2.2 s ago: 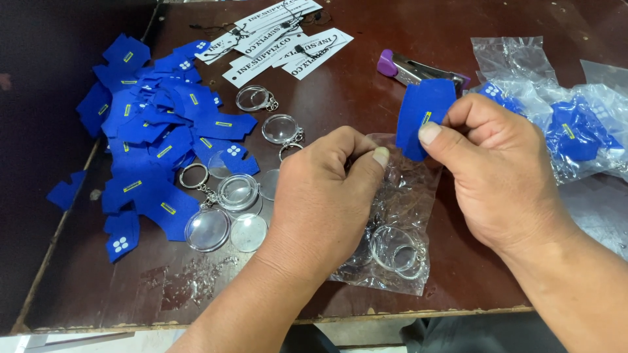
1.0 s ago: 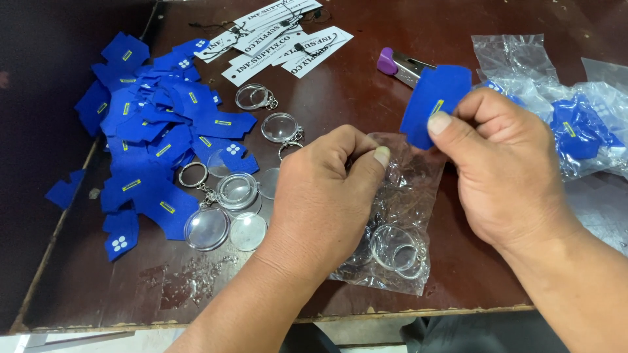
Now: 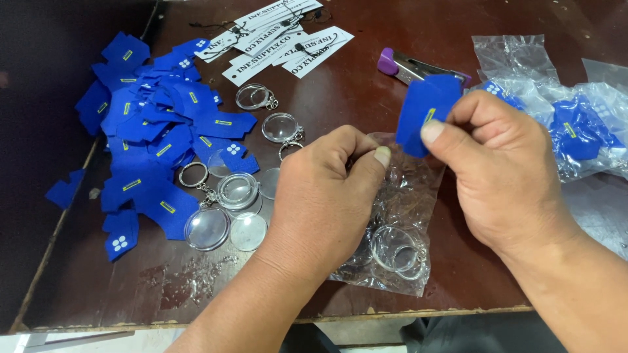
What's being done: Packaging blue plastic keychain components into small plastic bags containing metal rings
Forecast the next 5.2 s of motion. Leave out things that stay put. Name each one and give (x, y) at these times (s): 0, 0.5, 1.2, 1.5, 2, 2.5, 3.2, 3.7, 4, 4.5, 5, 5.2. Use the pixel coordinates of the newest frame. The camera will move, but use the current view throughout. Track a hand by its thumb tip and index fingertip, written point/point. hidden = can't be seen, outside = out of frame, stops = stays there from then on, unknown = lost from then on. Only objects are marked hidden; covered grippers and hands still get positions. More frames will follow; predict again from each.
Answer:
blue cutout piece with yellow label: (427, 113) (432, 110) (416, 125) (429, 113) (422, 118) (439, 104) (431, 110) (436, 106) (424, 115) (444, 100) (436, 108) (424, 117)
right hand: (428, 127)/(445, 146) (430, 124)/(445, 141) (417, 141)/(423, 149) (426, 130)/(435, 134) (423, 137)/(430, 143) (430, 119)/(430, 119) (419, 135)/(415, 118) (428, 124)/(424, 113) (419, 137)/(411, 127) (436, 119)/(431, 109) (427, 125)/(418, 121) (418, 142)/(407, 139)

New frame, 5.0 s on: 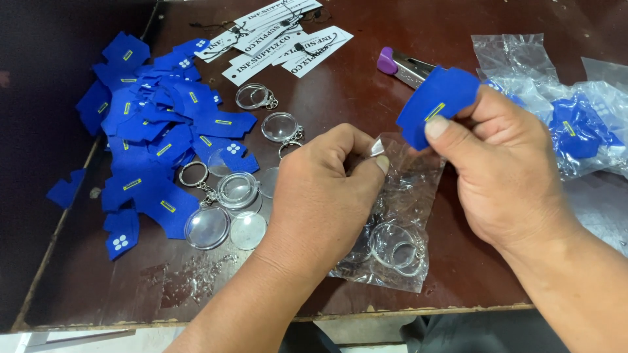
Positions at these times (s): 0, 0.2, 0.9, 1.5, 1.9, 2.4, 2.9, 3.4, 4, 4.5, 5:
blue cutout piece with yellow label: (435, 106) (423, 115) (421, 127) (409, 130) (444, 100) (431, 110) (424, 115) (415, 136) (407, 135) (423, 120) (413, 138)
left hand: (378, 161)/(376, 171) (376, 155)/(375, 174) (375, 149)/(379, 169) (377, 150)/(377, 170) (376, 151)/(375, 173) (375, 157)/(373, 172) (377, 161)/(375, 172) (374, 149)/(381, 166) (377, 147)/(387, 160) (375, 148)/(381, 167) (373, 150)/(385, 156)
right hand: (426, 123)/(417, 120) (417, 140)/(405, 137) (422, 142)/(405, 140) (411, 146)/(401, 149) (435, 114)/(426, 116) (430, 128)/(416, 128) (419, 138)/(413, 133) (420, 150)/(402, 153) (406, 146)/(414, 168) (422, 131)/(403, 135) (411, 150)/(396, 155)

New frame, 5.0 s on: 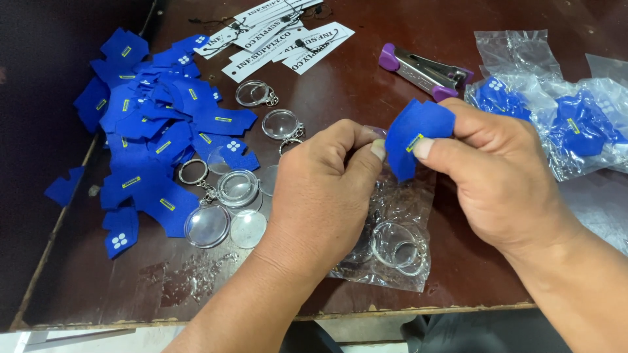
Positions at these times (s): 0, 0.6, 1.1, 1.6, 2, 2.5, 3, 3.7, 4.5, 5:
blue cutout piece with yellow label: (416, 135) (411, 131) (410, 125) (411, 141) (404, 135) (395, 179) (409, 180) (414, 172) (452, 118) (450, 87)
small clear plastic bag with key rings: (386, 209) (384, 209) (385, 205) (386, 210) (384, 209) (384, 207) (384, 207) (379, 197) (384, 198) (387, 202)
left hand: (375, 147)/(387, 153) (374, 149)/(386, 157) (376, 145)/(384, 156) (374, 147)/(385, 155) (376, 145)/(384, 159) (373, 143)/(387, 152) (376, 152)/(388, 150) (359, 138)/(375, 142) (365, 144)/(377, 148) (372, 144)/(376, 164)
right hand: (414, 148)/(398, 152) (417, 146)/(427, 167) (412, 134)/(411, 158) (416, 148)/(394, 164) (414, 132)/(409, 165) (401, 151)/(391, 156) (402, 139)/(391, 147) (410, 136)/(397, 123) (457, 110)/(468, 77) (456, 102)/(464, 95)

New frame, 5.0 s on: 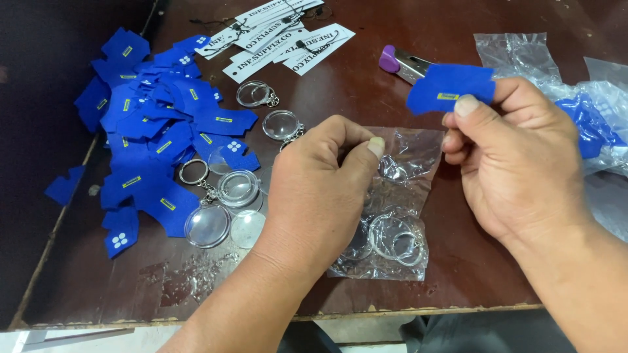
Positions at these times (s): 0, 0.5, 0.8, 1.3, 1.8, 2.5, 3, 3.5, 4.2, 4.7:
blue cutout piece with yellow label: (449, 89) (427, 102) (420, 117) (422, 118) (418, 117) (427, 122) (417, 145) (428, 110) (419, 126) (419, 129)
left hand: (372, 145)/(376, 165) (375, 147)/(368, 168) (378, 149)/(369, 166) (379, 152)/(371, 166) (382, 155)/(374, 168) (382, 155)/(379, 167) (379, 158)/(384, 158) (385, 155)/(382, 167) (387, 160)/(379, 167) (389, 161)/(371, 172)
right hand: (456, 104)/(464, 97) (443, 105)/(436, 110) (436, 118)/(430, 118) (442, 121)/(443, 135) (440, 121)/(433, 127) (441, 118)/(425, 118) (439, 137)/(431, 149) (442, 106)/(440, 122) (438, 120)/(429, 130) (441, 122)/(434, 123)

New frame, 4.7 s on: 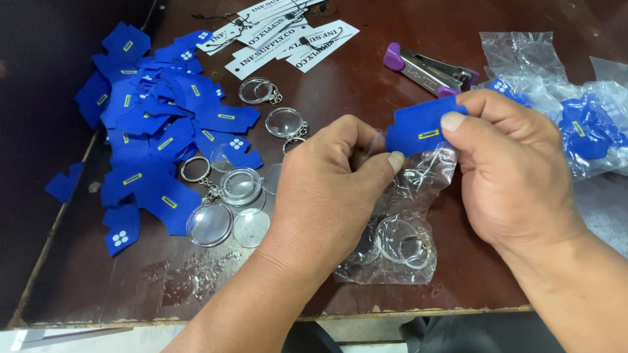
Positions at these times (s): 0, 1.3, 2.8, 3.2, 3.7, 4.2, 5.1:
blue cutout piece with yellow label: (425, 127) (442, 100) (438, 99) (432, 100) (431, 108) (424, 130) (427, 125)
left hand: (395, 160)/(377, 171) (395, 159)/(385, 170) (393, 156)/(389, 163) (404, 165)/(394, 164) (400, 162)/(395, 162) (399, 161)/(386, 164) (399, 161)/(384, 163)
right hand: (447, 120)/(440, 122) (463, 102)/(457, 101) (463, 96)/(456, 110) (454, 93)/(447, 102) (454, 101)/(446, 116) (447, 118)/(448, 141) (452, 114)/(453, 141)

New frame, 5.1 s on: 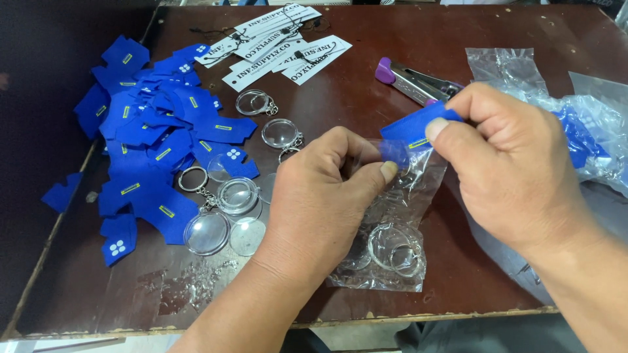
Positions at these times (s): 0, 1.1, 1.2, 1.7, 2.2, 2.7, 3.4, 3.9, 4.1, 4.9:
blue cutout piece with yellow label: (417, 136) (443, 109) (441, 110) (420, 150) (445, 105) (429, 114) (433, 104) (415, 140) (409, 158) (423, 110)
left hand: (391, 171)/(376, 173) (397, 176)/(379, 174) (396, 176)/(384, 169) (392, 172)/(378, 175) (377, 152)/(375, 177) (378, 154)/(377, 174) (381, 170)/(376, 175) stops
right hand: (440, 127)/(441, 152) (466, 96)/(459, 111) (465, 97)/(458, 111) (440, 135)/(444, 160) (468, 92)/(463, 104) (452, 107)/(440, 125) (451, 91)/(441, 106) (430, 131)/(426, 153) (422, 148)/(430, 170) (448, 97)/(438, 115)

